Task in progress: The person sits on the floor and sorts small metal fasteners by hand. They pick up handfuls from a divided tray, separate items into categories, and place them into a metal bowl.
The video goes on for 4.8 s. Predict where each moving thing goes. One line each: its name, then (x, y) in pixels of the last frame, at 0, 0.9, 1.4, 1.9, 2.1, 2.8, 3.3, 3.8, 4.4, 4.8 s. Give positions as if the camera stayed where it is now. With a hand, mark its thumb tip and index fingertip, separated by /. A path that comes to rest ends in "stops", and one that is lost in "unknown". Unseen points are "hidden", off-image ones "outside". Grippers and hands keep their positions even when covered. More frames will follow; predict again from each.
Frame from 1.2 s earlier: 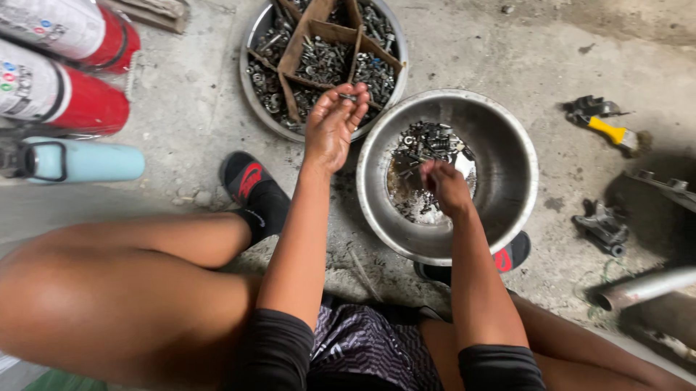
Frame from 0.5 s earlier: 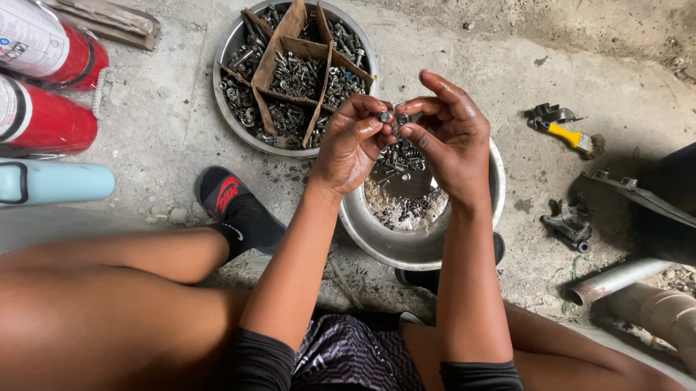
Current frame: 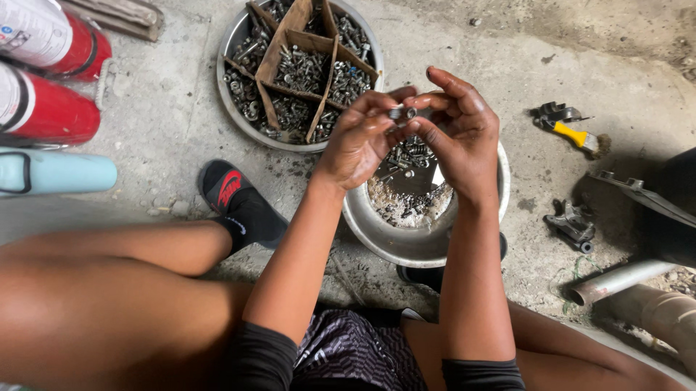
small metal bolt: (395, 113) (404, 144) hidden hidden hidden hidden hidden hidden hidden hidden
left hand: (386, 121)/(389, 111) (397, 146)/(400, 137) (313, 80)/(311, 84) (378, 124)/(378, 123) (396, 194)/(396, 191) (390, 183)/(392, 175) (361, 186)/(356, 159) (387, 158)/(391, 154) (387, 146)/(387, 165) (386, 152)/(391, 168)
right hand: (411, 126)/(428, 76) (458, 133)/(466, 112) (418, 186)/(416, 188) (455, 196)/(460, 185) (421, 220)/(426, 193) (369, 236)/(372, 215) (366, 236)/(373, 231) (405, 206)/(400, 222) (438, 177)/(437, 176) (434, 190)/(438, 189)

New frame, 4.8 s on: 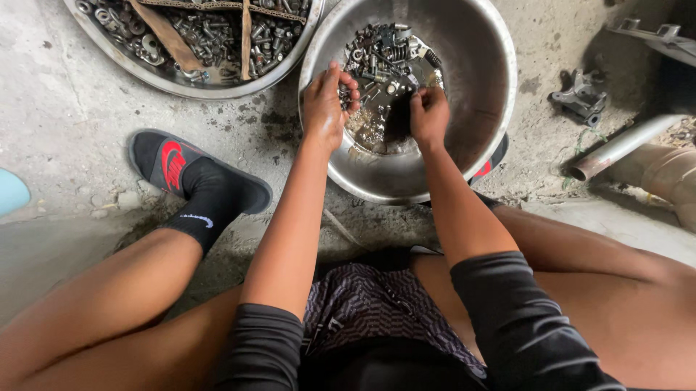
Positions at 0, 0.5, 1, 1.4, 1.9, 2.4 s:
handful of small metal fasteners: (345, 96) hidden hidden hidden (387, 60) (367, 40)
left hand: (340, 49)/(352, 71) (362, 76)/(361, 86) (355, 101)/(356, 105) (379, 89)/(378, 91) (376, 22)/(399, 20) (402, 40)/(404, 21)
right hand: (410, 82)/(415, 79) (398, 94)/(398, 96) (385, 100)/(389, 98) (430, 76)/(418, 80) (416, 29)/(405, 33) outside

